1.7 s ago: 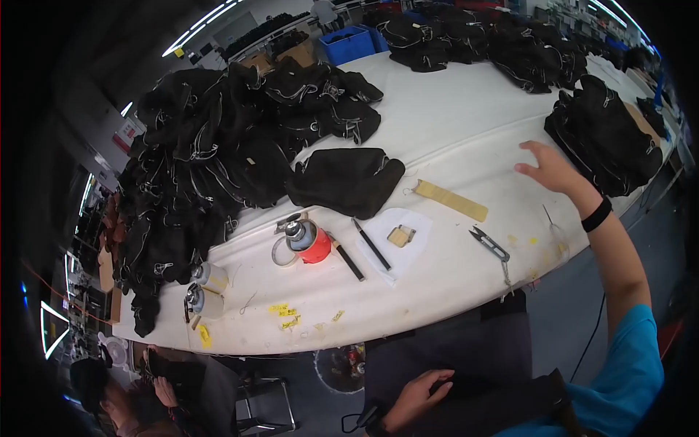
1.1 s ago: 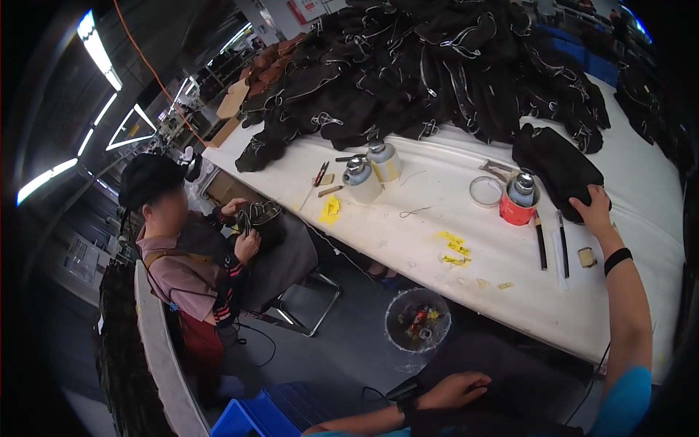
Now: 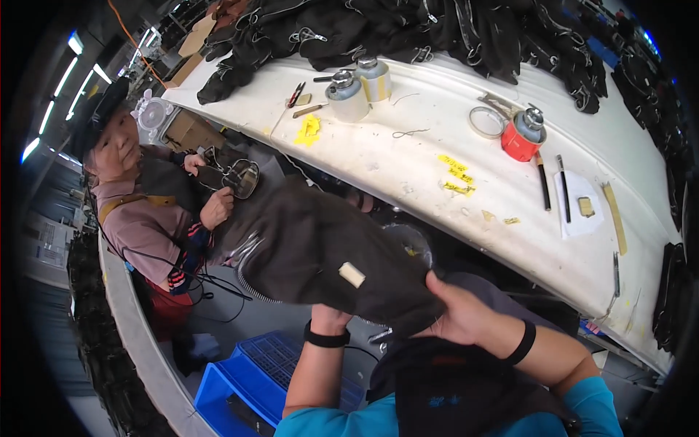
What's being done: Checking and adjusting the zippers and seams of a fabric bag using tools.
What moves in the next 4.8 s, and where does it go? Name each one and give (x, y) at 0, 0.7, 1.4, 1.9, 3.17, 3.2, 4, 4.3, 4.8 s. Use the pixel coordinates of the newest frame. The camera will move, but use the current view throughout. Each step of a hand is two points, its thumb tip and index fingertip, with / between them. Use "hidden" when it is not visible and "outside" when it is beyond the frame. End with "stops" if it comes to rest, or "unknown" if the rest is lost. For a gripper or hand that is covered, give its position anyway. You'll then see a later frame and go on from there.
dark fabric zipper bag: (328, 260) (377, 285) (453, 314) (492, 309) (482, 315) (482, 316) (476, 329) (476, 329) (481, 323)
left hand: (325, 266)/(345, 244) (361, 291)/(363, 284) (409, 314)/(411, 285) (466, 337)/(462, 296) (446, 334)/(443, 322) (447, 337)/(445, 326) (452, 337)/(454, 327) (460, 338)/(460, 330) (457, 341)/(457, 328)
right hand: (431, 273)/(400, 285) (456, 318)/(448, 320) (484, 331)/(482, 298) (489, 348)/(503, 314) (469, 324)/(462, 310) (467, 318)/(457, 304) (474, 320)/(484, 320) (480, 307)/(482, 295) (487, 305)/(486, 293)

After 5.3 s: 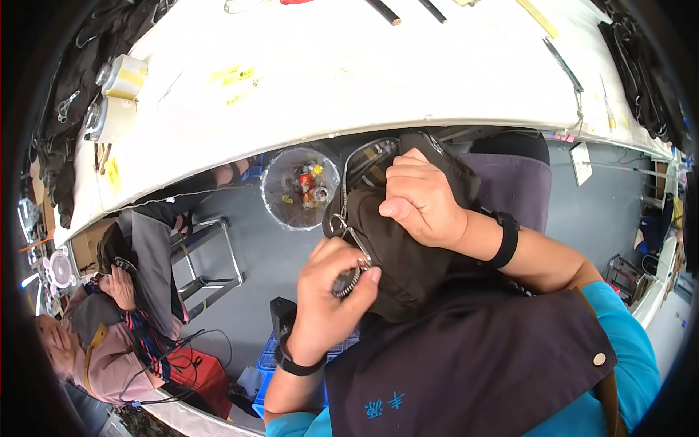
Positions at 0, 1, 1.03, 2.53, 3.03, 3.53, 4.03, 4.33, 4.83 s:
dark fabric zipper bag: (395, 235) (432, 240) (435, 239) (434, 250) (428, 258) (428, 264) (422, 256) (427, 253) (418, 248)
white-handled awl on a cord: (608, 109) (608, 109) (608, 109) (460, 172) (455, 179) (545, 211) (501, 224) (539, 96) (471, 37)
left hand: (373, 273)/(367, 265) (384, 260)/(369, 255) (384, 259)/(369, 255) (415, 277)/(391, 264) (409, 282)/(390, 272) (423, 294)/(407, 280) (432, 293)/(406, 277) (425, 289)/(401, 275) (421, 276)/(400, 262)
right hand: (378, 204)/(404, 207) (454, 158)/(450, 155) (493, 133)/(489, 129) (501, 160)/(503, 152) (459, 182)/(459, 173) (565, 205)/(525, 204) (505, 214)/(454, 220) (541, 86)/(479, 48) (492, 54)/(459, 17)

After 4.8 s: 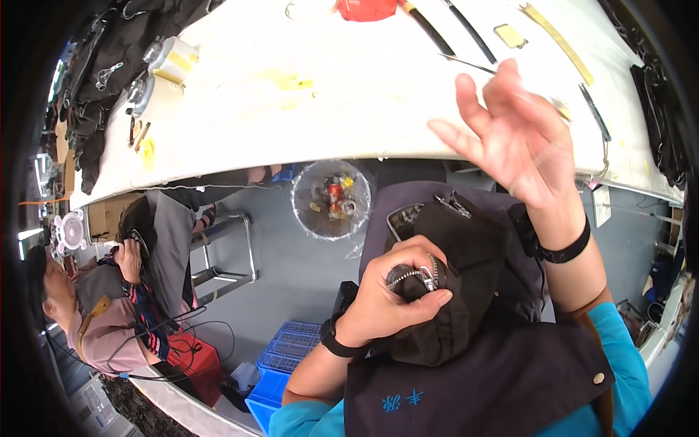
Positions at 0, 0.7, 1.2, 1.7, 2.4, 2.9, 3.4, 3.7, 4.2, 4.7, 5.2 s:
dark fabric zipper bag: (448, 273) (429, 257) (432, 263) (426, 264) (451, 277) (454, 278) (450, 278) (451, 277) (454, 277) (457, 272) (449, 274)
white-handled awl on a cord: (524, 87) (425, 44) (413, 72) (484, 150) (539, 245) (551, 253) (554, 258) (528, 226) (515, 227) (545, 134) (551, 110)
left hand: (446, 299)/(430, 283) (439, 285)/(425, 272) (441, 277)/(426, 267) (441, 278)/(433, 266) (451, 313)/(435, 293) (455, 318)/(439, 295) (454, 319)/(441, 298) (453, 319)/(441, 297) (456, 317)/(440, 295) (446, 312)/(428, 296) (452, 305)/(435, 290)
right hand: (543, 110)/(521, 74) (447, 32)/(410, 20) (417, 54)/(428, 78) (486, 129)/(455, 133) (499, 270)/(492, 261) (503, 279)/(501, 270) (500, 283)/(497, 278) (498, 261)/(488, 259) (501, 243)/(484, 253) (558, 121)/(550, 102) (598, 137)/(602, 126)

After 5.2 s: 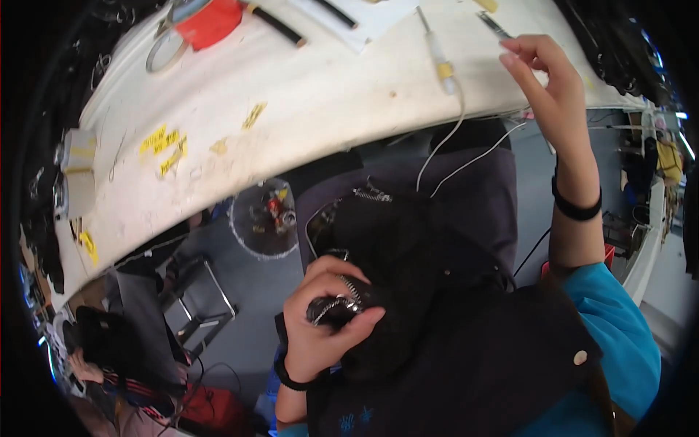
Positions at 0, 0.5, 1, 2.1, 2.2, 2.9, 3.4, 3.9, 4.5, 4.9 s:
left hand: (381, 312)/(354, 304) (391, 314)/(366, 302) (392, 313)/(370, 298) (392, 311)/(371, 295) (390, 310)/(369, 296) (392, 308)/(370, 296) (387, 306)/(369, 293) (383, 301)/(362, 287) (345, 315)/(295, 302) (328, 295)/(319, 279)
right hand: (506, 64)/(508, 51) (394, 300)/(397, 290) (394, 294)/(397, 284) (396, 297)/(398, 286) (395, 295)/(400, 285) (413, 291)/(410, 284) (400, 289)/(401, 282) (388, 305)/(372, 259) (366, 303)/(377, 288) (363, 301)/(373, 287)

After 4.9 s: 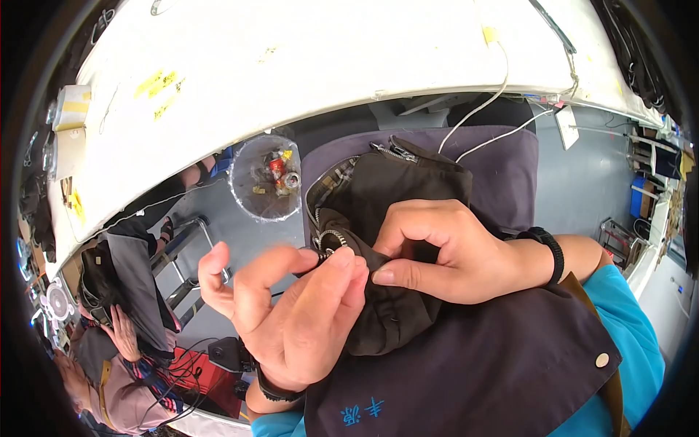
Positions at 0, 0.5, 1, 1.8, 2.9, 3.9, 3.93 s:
dark fabric zipper bag: (388, 243) (383, 241) (381, 239) (397, 216) (423, 219) (371, 236) (371, 238)
left hand: (340, 266)/(336, 247) (346, 269)/(298, 225) (343, 260)/(326, 242) (325, 250)/(301, 234) (312, 230)/(313, 205) (340, 249)/(319, 209) (339, 252)/(319, 213)
right hand: (381, 276)/(395, 261) (379, 275)/(388, 259) (379, 273)/(388, 256) (372, 270)/(376, 248) unknown

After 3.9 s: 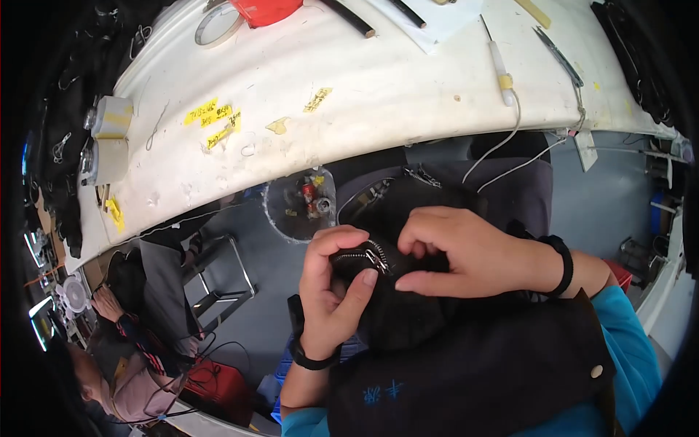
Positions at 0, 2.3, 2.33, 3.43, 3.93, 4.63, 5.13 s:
dark fabric zipper bag: (402, 260) (417, 257) (417, 261) (417, 260) (419, 262) (402, 259) (395, 240)
metal thread snips: (560, 57) (567, 54) (566, 51) (415, 262) (451, 243) (441, 242) (434, 231)
left hand: (375, 271)/(360, 238) (408, 288)/(389, 250) (407, 289)/(390, 252) (418, 291)/(402, 264) (417, 299)/(409, 267) (414, 278)/(406, 249) (171, 296)/(175, 289)
right hand: (408, 282)/(415, 255) (566, 67)/(569, 51) (567, 63)/(568, 47) (421, 270)/(416, 252) (458, 262)/(456, 250) (426, 280)/(440, 247) (418, 265)/(433, 239)

